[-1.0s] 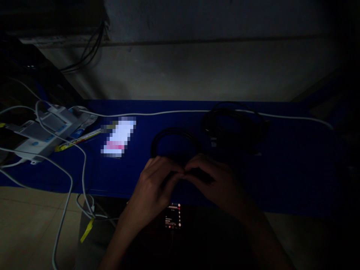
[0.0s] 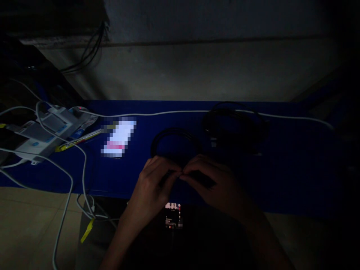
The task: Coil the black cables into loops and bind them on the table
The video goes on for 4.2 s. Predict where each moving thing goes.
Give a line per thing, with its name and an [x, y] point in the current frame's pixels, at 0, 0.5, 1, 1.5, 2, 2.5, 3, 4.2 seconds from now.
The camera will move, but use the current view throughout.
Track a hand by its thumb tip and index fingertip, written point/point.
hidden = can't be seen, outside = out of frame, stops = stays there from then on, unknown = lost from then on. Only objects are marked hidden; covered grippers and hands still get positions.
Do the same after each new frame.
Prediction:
coiled black cable: [177, 151] [177, 151] [177, 152] [179, 157] [189, 152] [260, 132] outside [240, 124]
left hand: [179, 173]/[182, 174] [178, 172]/[181, 174] [179, 174]/[182, 176] [179, 190]/[184, 184] [184, 189]/[193, 185] [228, 179]/[260, 179] unknown
right hand: [183, 176]/[184, 175] [182, 174]/[182, 171] [183, 177]/[179, 177] [190, 187]/[182, 188] [208, 189]/[195, 189] [287, 183]/[264, 185] unknown

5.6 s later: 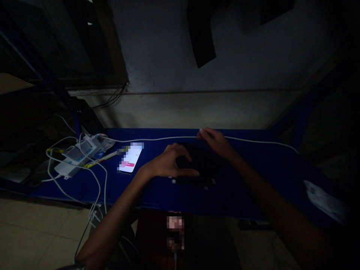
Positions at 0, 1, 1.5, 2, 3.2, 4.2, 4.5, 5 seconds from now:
left hand: [198, 174]/[192, 163] [184, 144]/[185, 139] [182, 139]/[183, 139] [164, 128]/[167, 131] [160, 130]/[163, 131] [163, 127]/[167, 130] stops
right hand: [200, 130]/[198, 136] [193, 143]/[191, 138] [194, 141]/[189, 138] [209, 126]/[211, 135] [213, 125]/[221, 138] stops

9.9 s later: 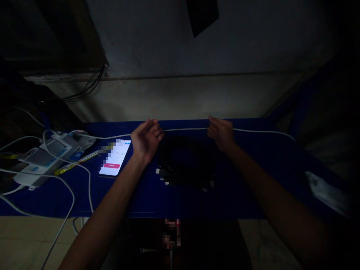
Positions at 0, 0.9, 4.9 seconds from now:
stack of coiled black cables: [186, 161] [185, 160] [239, 173]
right hand: [208, 115]/[218, 128] [173, 183]/[179, 176] [225, 213]/[224, 189]

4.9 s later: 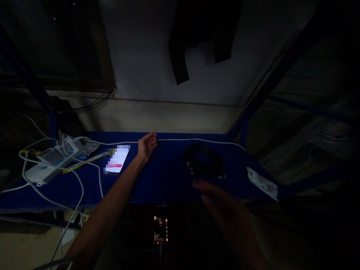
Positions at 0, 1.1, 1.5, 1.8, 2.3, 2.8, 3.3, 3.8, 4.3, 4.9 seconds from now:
coiled black cable: hidden hidden [214, 155] [214, 155] [222, 147] [197, 144] [164, 166] stops
stack of coiled black cables: [204, 161] [215, 158] stops
left hand: [152, 132]/[155, 135] [153, 133]/[156, 135] [153, 133]/[156, 136] [153, 133]/[156, 135] [153, 133]/[156, 136] [156, 133]/[160, 137] [164, 138]/[168, 142] [182, 164]/[185, 161] [180, 159]/[180, 164] [175, 159]/[179, 161]
right hand: [197, 187]/[196, 172] [213, 168]/[215, 168] [217, 167]/[219, 170] [218, 166]/[220, 170] [227, 150]/[231, 153] [198, 159]/[202, 161] [163, 178]/[166, 180] [161, 178]/[163, 178] [163, 177]/[167, 175] [167, 178]/[165, 176]

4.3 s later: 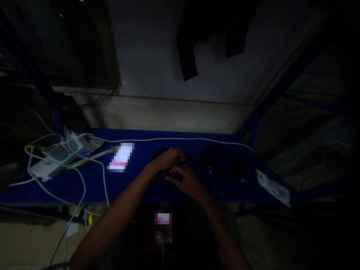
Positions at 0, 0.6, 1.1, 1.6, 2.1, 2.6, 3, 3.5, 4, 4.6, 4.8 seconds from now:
coiled black cable: [169, 164] [168, 164] [170, 165] [170, 165] [171, 165] [169, 166] [169, 166] [169, 165] [170, 166] [177, 160] [178, 160]
left hand: [184, 159]/[185, 164] [180, 159]/[183, 161] [178, 147]/[178, 149] [163, 143]/[164, 145] [164, 143]/[165, 145] [160, 142]/[160, 144] [158, 142]/[158, 142] [158, 141]/[160, 141] [171, 146]/[173, 145] [189, 172]/[191, 169] [190, 174]/[193, 171]
right hand: [167, 177]/[170, 175] [171, 178]/[169, 176] [170, 179]/[169, 178] [173, 176]/[173, 179] [173, 178]/[171, 175] [170, 180]/[169, 179] [171, 178]/[171, 179] [172, 182]/[170, 180] [175, 181]/[173, 179] [191, 172]/[188, 170] [192, 171]/[189, 170]

